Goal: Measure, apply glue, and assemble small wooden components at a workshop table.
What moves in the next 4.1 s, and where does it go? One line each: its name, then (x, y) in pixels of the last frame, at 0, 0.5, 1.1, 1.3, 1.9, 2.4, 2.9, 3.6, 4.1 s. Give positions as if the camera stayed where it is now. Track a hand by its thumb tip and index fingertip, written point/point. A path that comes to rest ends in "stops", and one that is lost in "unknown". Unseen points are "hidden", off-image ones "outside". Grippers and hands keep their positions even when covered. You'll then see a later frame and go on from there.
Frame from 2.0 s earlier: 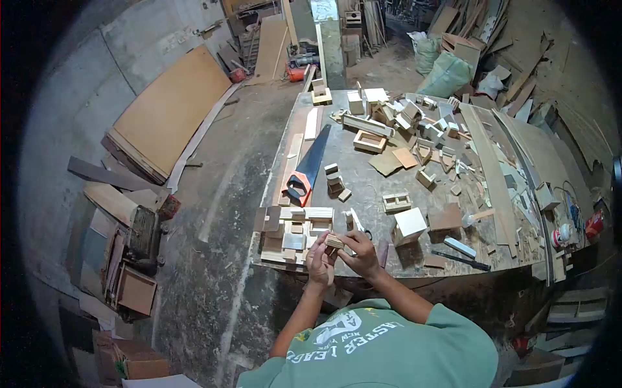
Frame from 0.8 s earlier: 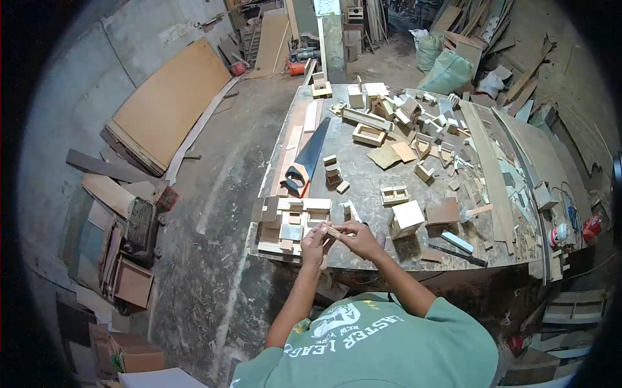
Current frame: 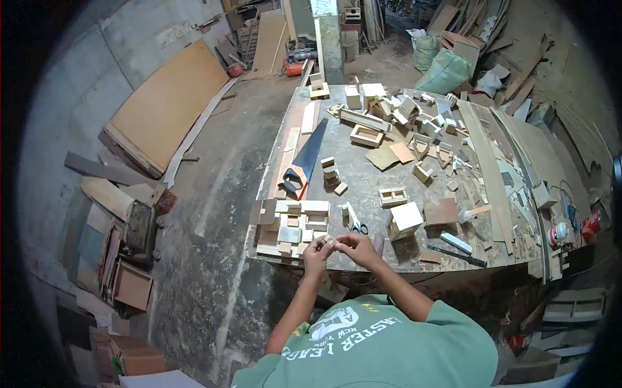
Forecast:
small pale wooden block: (330, 242) (341, 251) (363, 256) (379, 258) (422, 265) (456, 252) (456, 245) (457, 242) (441, 237)
small flat wooden piece: (327, 243) (336, 253) (360, 256) (374, 259) (416, 265) (427, 253) (428, 252) (436, 251) hidden
left hand: (330, 242)/(329, 237) (342, 250)/(342, 247) (364, 258)/(365, 253) (375, 261)/(376, 254) (419, 267)/(421, 264) (430, 251)/(430, 256) (428, 251)/(426, 250) (438, 246)/(436, 243) (438, 231)/(442, 227)
right hand: (337, 245)/(336, 240) (350, 258)/(355, 240) (335, 355)/(344, 349) (358, 275)/(359, 254) (420, 274)/(428, 263) (455, 255)/(459, 251) (454, 248)/(458, 239) (454, 245)/(460, 234) (465, 220)/(473, 216)

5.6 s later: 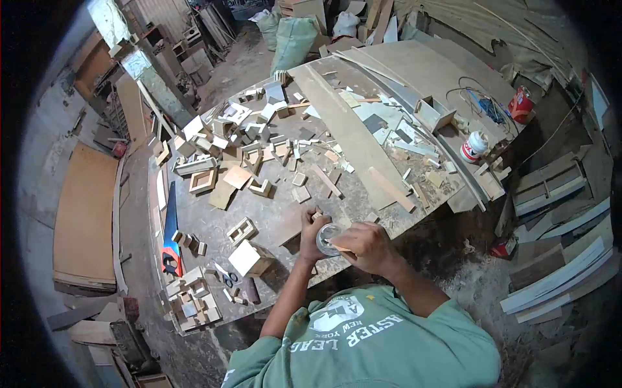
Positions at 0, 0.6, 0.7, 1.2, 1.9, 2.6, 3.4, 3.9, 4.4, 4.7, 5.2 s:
clear plastic glue cup: (329, 240) (327, 240) (328, 240) (332, 243) (335, 254) (333, 256) (332, 233) (333, 224) (330, 218) (330, 220) (324, 224)
flat wooden glue spreader stick: (342, 248) (337, 244) (337, 247) (344, 246) (355, 256) (353, 262) (366, 235) (376, 228) (393, 225) (396, 227) (387, 228)
left hand: (337, 234)/(330, 219) (331, 228)/(327, 218) (338, 239)/(327, 219) (344, 243)/(335, 222) (347, 262)/(344, 234) (337, 248)/(330, 234) (335, 230)/(322, 221) (342, 231)/(327, 217) (336, 227)/(323, 214) (336, 231)/(323, 218) (332, 237)/(315, 226)
right hand: (341, 248)/(337, 241) (343, 248)/(339, 238) (342, 251)/(339, 242) (345, 248)/(342, 240) (347, 256)/(342, 249) (343, 260)/(342, 254) (354, 234)/(353, 235) (376, 227)/(372, 228) (397, 223)/(394, 222) (400, 225)/(398, 221) (393, 227)/(393, 222)

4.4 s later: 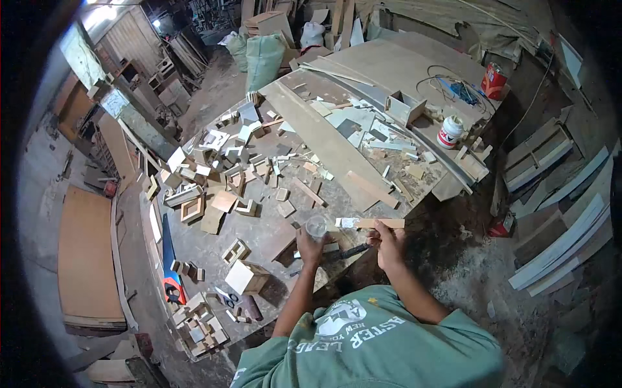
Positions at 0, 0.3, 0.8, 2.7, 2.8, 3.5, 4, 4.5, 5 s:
flat wooden glue spreader stick: (370, 223) (374, 224) (368, 226) (345, 232) (346, 232) (342, 217) (339, 219) (339, 215) (334, 234)
small pale wooden block: (295, 225) (296, 226) (296, 226) (311, 253) (311, 253) (309, 257) (306, 254) (300, 247) (299, 244)
left hand: (324, 235)/(310, 224) (325, 238)/(310, 228) (321, 245)/(303, 237) (302, 253)/(313, 241) (302, 254)/(313, 241) (300, 257)/(309, 249) (297, 253)/(305, 246) (291, 248)/(298, 238) (292, 246)/(297, 239)
right hand: (378, 221)/(376, 221) (382, 223)/(380, 219) (376, 225)/(376, 221) (350, 234)/(350, 228) (351, 233)/(351, 226) (345, 218)/(345, 209) (341, 220)/(341, 214) (342, 224)/(345, 213) (327, 239)/(323, 232)

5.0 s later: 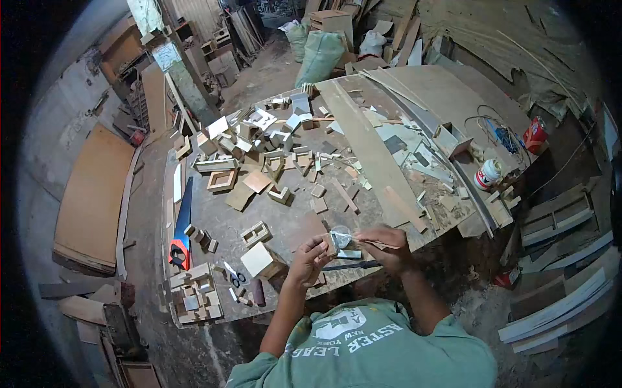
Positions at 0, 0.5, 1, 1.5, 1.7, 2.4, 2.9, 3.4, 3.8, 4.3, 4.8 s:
flat wooden glue spreader stick: (371, 242) (369, 244) (366, 250) (373, 237) (372, 240) (365, 247) (365, 259) (366, 262) (376, 249) stops
right hand: (363, 245)/(362, 237) (364, 249)/(362, 241) (363, 253)/(360, 247) (369, 239)/(368, 234) (366, 242)/(366, 237) (367, 251)/(365, 243) (363, 263)/(359, 255) (364, 264)/(361, 256) (369, 252)/(368, 247) (369, 260)/(367, 255) (371, 255)/(370, 250)

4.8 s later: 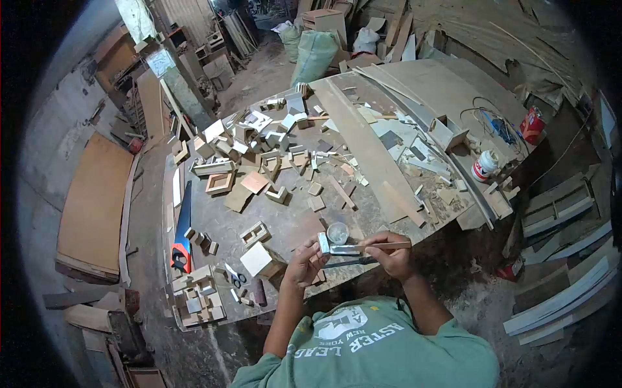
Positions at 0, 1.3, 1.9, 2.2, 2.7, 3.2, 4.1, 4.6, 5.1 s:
flat wooden glue spreader stick: (373, 246) (372, 228) (371, 215) (373, 212) (375, 221) (369, 227) (360, 221) (363, 214) (381, 191)
small pale wooden block: (324, 243) (332, 254) (331, 256) (334, 253) (341, 252) (346, 252) (338, 244) (340, 244) (317, 220)
left hand: (316, 244)/(324, 236) (324, 250)/(335, 245) (323, 250)/(333, 244) (326, 250)/(335, 244) (334, 248)/(344, 242) (338, 249)/(347, 243) (329, 244)/(337, 237) (331, 242)/(338, 234) (308, 224)/(314, 215)
right hand: (369, 250)/(367, 245) (376, 225)/(378, 209) (374, 215)/(383, 194) (375, 212)/(384, 190) (378, 218)/(385, 200) (374, 222)/(382, 195) (361, 219)/(367, 203) (364, 212)/(373, 194) (380, 189)/(384, 181)

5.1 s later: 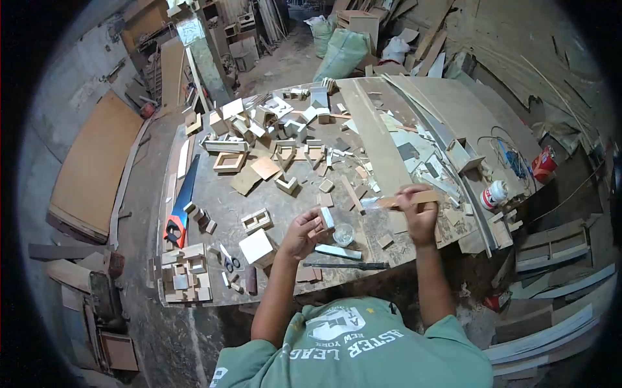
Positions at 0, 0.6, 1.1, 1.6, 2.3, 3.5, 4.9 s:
flat wooden glue spreader stick: (400, 200) (358, 227) (344, 230) stops
small pale wooden block: (327, 217) (307, 242) (303, 257) (322, 280) (342, 288) (324, 286) (306, 301)
small flat wooden piece: hidden hidden hidden hidden (313, 272) (312, 285) (302, 290)
left hand: (317, 220)/(323, 211) (298, 242)/(303, 237) (296, 261)/(302, 255) (316, 286)/(320, 284) (312, 279)/(307, 265) (305, 284)/(316, 275) (296, 292)/(308, 287)
right hand: (399, 197)/(404, 190) (352, 224)/(356, 219) (355, 231)/(362, 221) (323, 288)/(325, 281) (341, 295)/(350, 284) (320, 296)/(331, 278) (305, 312)/(311, 292)

